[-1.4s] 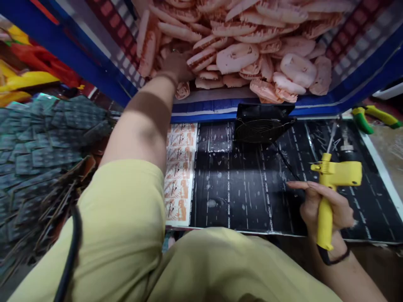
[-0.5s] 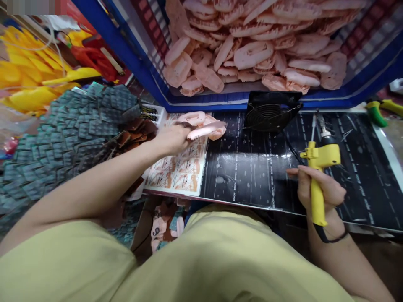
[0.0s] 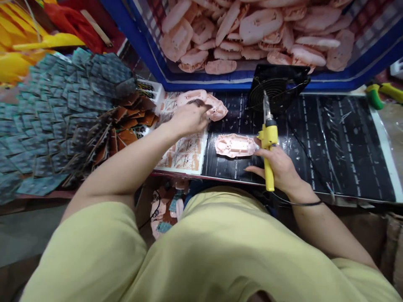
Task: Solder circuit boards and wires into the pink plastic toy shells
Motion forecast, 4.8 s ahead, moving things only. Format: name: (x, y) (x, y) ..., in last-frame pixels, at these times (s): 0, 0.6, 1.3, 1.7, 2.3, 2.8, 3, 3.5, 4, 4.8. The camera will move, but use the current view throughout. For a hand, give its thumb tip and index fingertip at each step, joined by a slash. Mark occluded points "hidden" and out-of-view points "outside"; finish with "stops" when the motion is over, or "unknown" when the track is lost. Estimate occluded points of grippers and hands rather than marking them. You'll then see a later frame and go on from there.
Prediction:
yellow soldering gun: (269, 144) (279, 155) (270, 157) (277, 161) (275, 155) (271, 157) (271, 157) (274, 153) (263, 143) (253, 145)
pink plastic toy shell: (236, 145) (251, 153) (251, 151) (250, 160) (239, 160) (233, 163) (233, 164) (224, 166) stops
pink plastic toy shell: (215, 108) (220, 139) (222, 140) (225, 138) (221, 140) stops
pink plastic toy shell: (191, 98) (191, 98) (208, 110) (207, 111) (209, 111) (217, 118) stops
left hand: (211, 122)/(210, 112) (212, 149)/(213, 148) (198, 112)/(208, 93) (218, 147)/(222, 143) (197, 118)/(212, 112) (226, 124)/(223, 121) (214, 117)/(214, 117) (134, 83)/(127, 83) (204, 119)/(207, 122) (233, 146)/(227, 148)
right hand: (246, 167)/(250, 153) (259, 169)/(264, 161) (254, 170)/(255, 162) (258, 175)/(259, 165) (254, 172)/(256, 161) (255, 172)/(254, 161) (254, 172)/(254, 160) (254, 168)/(256, 158) (242, 161)/(244, 151) (234, 161)/(228, 156)

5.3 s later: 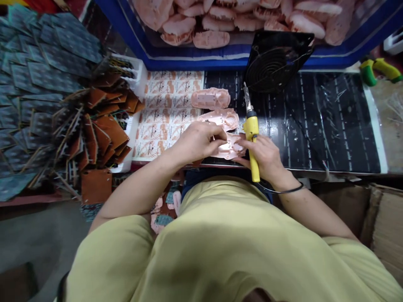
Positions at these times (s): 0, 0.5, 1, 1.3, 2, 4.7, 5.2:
yellow soldering gun: (252, 137) (294, 161) (277, 164) (283, 163) (287, 162) (264, 125) (268, 108)
pink plastic toy shell: (220, 120) (220, 120) (220, 120) (220, 120) (220, 120) (233, 128) (233, 126)
left hand: (221, 140)/(224, 142) (218, 144)/(220, 146) (219, 143)/(220, 146) (219, 143)/(219, 146) (218, 144)/(218, 147) (104, 63)/(89, 66) (211, 95)/(194, 97)
right hand: (234, 158)/(237, 144) (286, 186)/(297, 144) (268, 169)/(276, 166) (275, 167)/(282, 166) (281, 168)/(291, 162) (250, 142)/(246, 135) (237, 138)/(249, 124)

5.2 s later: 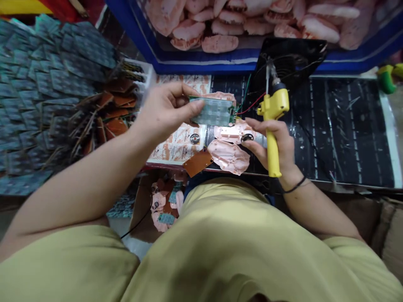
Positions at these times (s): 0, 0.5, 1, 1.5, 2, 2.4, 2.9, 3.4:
yellow soldering gun: (273, 117) (270, 129) (299, 125) (326, 154) (288, 156) (302, 154) (299, 145) (291, 143)
green and brown circuit board with wires: (213, 111) (233, 139) (213, 127) hidden hidden hidden hidden hidden
left hand: (216, 105)/(200, 104) (252, 122)/(249, 126) (248, 101)/(240, 110) (231, 132)/(232, 133) (233, 134)/(230, 134) (233, 134)/(233, 135) (231, 128)/(234, 128) (232, 127)/(234, 129)
right hand: (241, 145)/(254, 132) (242, 143)/(252, 144) (263, 144)/(272, 136) (309, 175)/(338, 134) (275, 163)/(286, 162) (284, 161)/(296, 159) (288, 152)/(305, 132) (284, 150)/(292, 147)

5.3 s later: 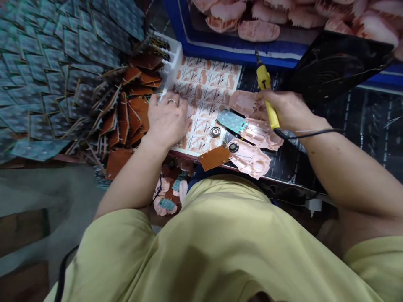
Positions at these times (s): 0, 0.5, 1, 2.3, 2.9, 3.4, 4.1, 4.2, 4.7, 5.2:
yellow soldering gun: hidden (282, 102) (286, 97) (353, 126) (319, 132) (306, 129) (317, 131) (320, 132) (308, 136) (312, 137)
left hand: (189, 116)/(187, 108) (153, 79)/(152, 74) unknown

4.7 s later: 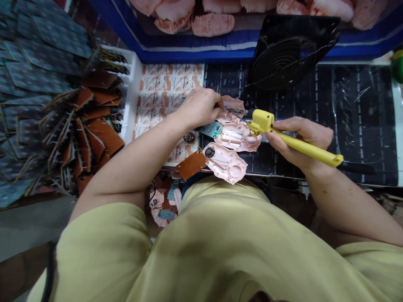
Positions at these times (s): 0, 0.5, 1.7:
yellow soldering gun: (273, 128) (276, 130) (253, 148)
pink plastic toy shell: (229, 107) (229, 107) (221, 117)
left hand: (222, 112)/(223, 111) (221, 113)/(223, 112) (224, 127)/(225, 110)
right hand: (264, 136)/(270, 128) (268, 138)/(275, 133) (225, 178)/(232, 158)

